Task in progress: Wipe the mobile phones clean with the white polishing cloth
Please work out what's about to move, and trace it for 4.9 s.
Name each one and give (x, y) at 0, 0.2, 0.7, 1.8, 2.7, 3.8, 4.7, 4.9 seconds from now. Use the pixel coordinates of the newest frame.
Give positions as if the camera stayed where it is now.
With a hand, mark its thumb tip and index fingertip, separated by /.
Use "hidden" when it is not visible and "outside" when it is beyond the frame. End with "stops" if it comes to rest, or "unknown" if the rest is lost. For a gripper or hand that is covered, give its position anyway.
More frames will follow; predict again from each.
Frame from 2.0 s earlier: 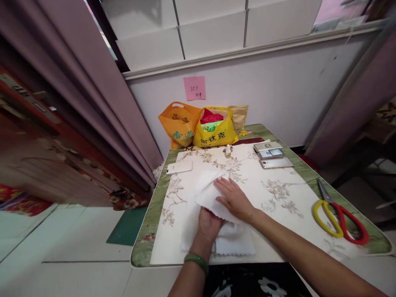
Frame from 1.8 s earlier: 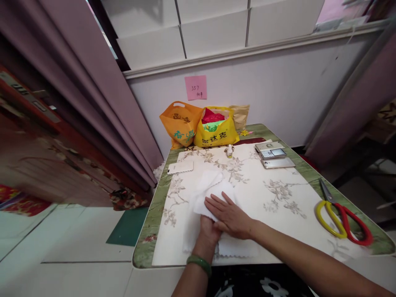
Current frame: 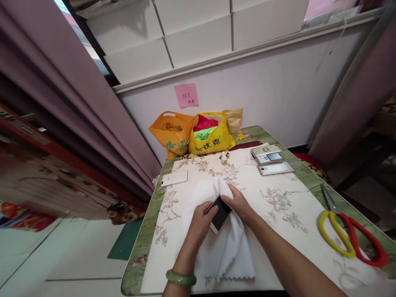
smartphone with black screen: (218, 214) (221, 214) (212, 201) (216, 200) (214, 197) (219, 218) (213, 196) (220, 207)
white polishing cloth: (226, 235) (225, 236) (229, 224) (227, 240) stops
left hand: (220, 207)/(222, 208) (224, 210)/(225, 211) (215, 211)/(212, 204) (213, 204)/(211, 200) (209, 183)/(212, 189) (221, 209)/(216, 217) (210, 190)/(209, 202) (220, 200)/(215, 212)
right hand: (222, 194)/(221, 188) (225, 191)/(223, 190) (253, 180)/(236, 182) (231, 185)/(225, 181) (221, 195)/(216, 196) (223, 194)/(222, 196) (221, 196)/(219, 203) (228, 190)/(224, 197)

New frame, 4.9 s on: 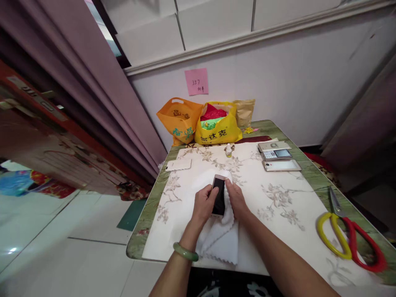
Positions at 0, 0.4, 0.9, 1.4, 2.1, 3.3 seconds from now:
smartphone with black screen: (218, 196) (215, 189) (195, 222) (183, 188) (200, 205) hidden
white polishing cloth: (221, 227) (221, 227) (230, 216) (210, 211) (226, 226) (224, 211)
left hand: (219, 189)/(213, 199) (210, 180)/(209, 190) (191, 208)/(190, 212) (181, 181)/(180, 188) (197, 195)/(201, 197) (196, 185)/(212, 186)
right hand: (228, 180)/(223, 186) (226, 179)/(220, 181) (274, 180)/(280, 172) (236, 246)/(232, 238) (220, 168)/(222, 167) (207, 216)/(202, 194)

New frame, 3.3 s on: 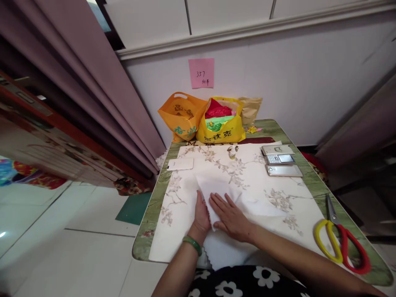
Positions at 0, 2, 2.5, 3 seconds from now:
white polishing cloth: (229, 214) (220, 214) (220, 210) (221, 215)
right hand: (214, 222)/(209, 200) (229, 182)/(223, 184) (205, 197)/(205, 180) (206, 205)/(201, 189)

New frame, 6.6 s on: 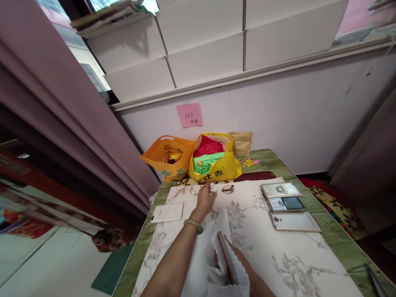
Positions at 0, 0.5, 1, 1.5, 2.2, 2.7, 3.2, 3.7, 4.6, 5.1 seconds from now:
smartphone with black screen: (228, 258) (223, 263) (199, 293) (174, 281) (185, 274) outside (191, 270) (195, 268) outside (210, 286)
white polishing cloth: (217, 260) outside outside outside outside outside outside outside outside outside
left hand: (214, 194)/(213, 186) (214, 263)/(210, 278) (201, 289)/(207, 294) (152, 261)/(164, 267) (159, 261)/(171, 265) outside (182, 248)/(184, 265) (185, 252)/(186, 270) (201, 296)/outside (211, 271)/(205, 285)
right hand: (222, 237)/(218, 255) (221, 243)/(218, 259) (210, 257)/(210, 265) outside (209, 287)/(205, 289) (205, 274)/(214, 286) (207, 289)/outside (208, 281)/(203, 279) (217, 272)/(218, 274) (228, 253)/(221, 255)

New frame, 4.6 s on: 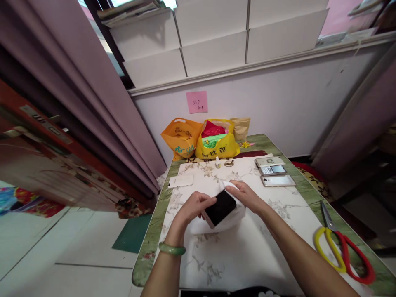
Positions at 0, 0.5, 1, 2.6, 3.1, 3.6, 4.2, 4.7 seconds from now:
smartphone with black screen: (220, 208) (221, 202) (220, 205) (212, 218) hidden hidden (243, 224) (248, 214)
white polishing cloth: (228, 218) (223, 224) (229, 222) (224, 213) (217, 223) (222, 220) (243, 215) (260, 230)
left hand: (218, 198)/(213, 211) (222, 192)/(218, 202) (221, 195)/(220, 203) (208, 201)/(222, 198) (209, 202)/(221, 196) (210, 204)/(221, 199) (247, 211)/(248, 199) (251, 225)/(249, 204)
right hand: (227, 188)/(226, 194) (232, 185)/(227, 190) (226, 190)/(222, 195) (215, 199)/(216, 181) (206, 210)/(203, 191) (212, 204)/(211, 187) (252, 214)/(255, 205) (302, 232)/(318, 218)

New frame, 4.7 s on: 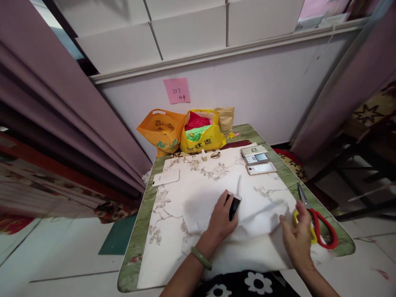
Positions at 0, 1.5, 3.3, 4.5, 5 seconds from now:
smartphone with black screen: (233, 206) (229, 199) (227, 196) (204, 203) (208, 207)
white polishing cloth: (244, 219) (215, 232) (206, 213) (205, 226) (219, 223)
left hand: (236, 216)/(234, 196) (172, 228)/(183, 218) (174, 234)/(175, 229) (191, 208)/(199, 202) (200, 205)/(200, 205)
right hand: (282, 216)/(295, 202) (230, 208)/(236, 199) (223, 200)/(223, 195) (210, 201)/(212, 204) (214, 210)/(222, 219)

